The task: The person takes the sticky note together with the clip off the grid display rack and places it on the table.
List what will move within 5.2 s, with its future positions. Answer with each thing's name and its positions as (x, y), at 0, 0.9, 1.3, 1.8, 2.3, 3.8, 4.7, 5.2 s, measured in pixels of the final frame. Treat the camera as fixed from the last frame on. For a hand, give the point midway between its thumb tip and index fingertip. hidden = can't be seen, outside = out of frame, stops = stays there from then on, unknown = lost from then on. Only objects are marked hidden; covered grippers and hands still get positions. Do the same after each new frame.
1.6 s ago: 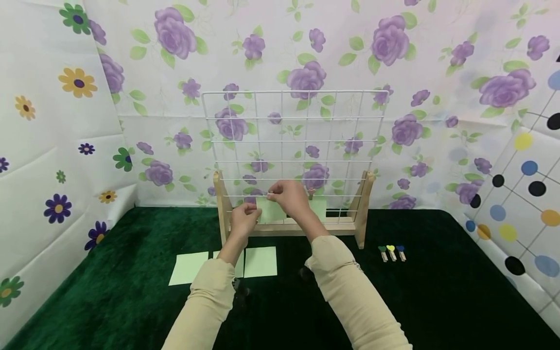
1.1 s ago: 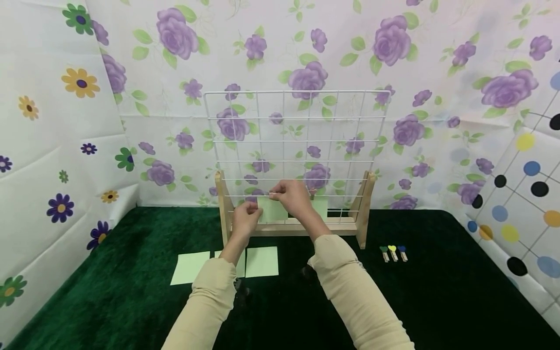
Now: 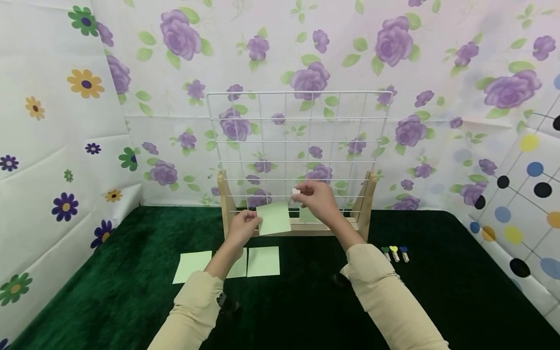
light green sticky note: (274, 219) (289, 240) (292, 247) (297, 253) (298, 256) stops
wooden clip with white heart: (297, 195) (332, 216) (351, 229) (381, 235) (409, 241) (417, 254) stops
left hand: (259, 216) (272, 236) (275, 242) (280, 247) (282, 250) (273, 249) (277, 228) (293, 218)
right hand: (290, 192) (325, 212) (343, 222) (372, 229) (399, 236) (409, 241) (367, 228) (336, 209)

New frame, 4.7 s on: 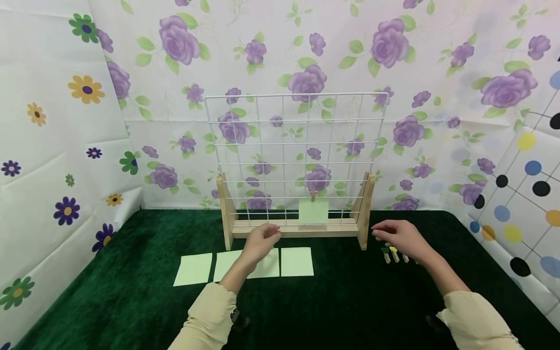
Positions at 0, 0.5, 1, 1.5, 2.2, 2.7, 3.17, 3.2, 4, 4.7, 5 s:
light green sticky note: (313, 211) (313, 211) (313, 211) (313, 211) (313, 212) (313, 212) (314, 213) (314, 213) (310, 219) (310, 233) (317, 242)
wooden clip with pink heart: (313, 195) (313, 195) (313, 195) (313, 194) (313, 194) (312, 194) (313, 195) (312, 195) (324, 200) (345, 215) (361, 222)
left hand: (277, 229) (292, 219) (295, 217) (297, 215) (299, 211) (299, 212) (300, 214) (300, 214) (295, 220) (295, 232) (301, 240)
right hand: (366, 229) (334, 210) (319, 194) (308, 189) (306, 190) (307, 195) (308, 195) (309, 195) (317, 197) (338, 210) (355, 217)

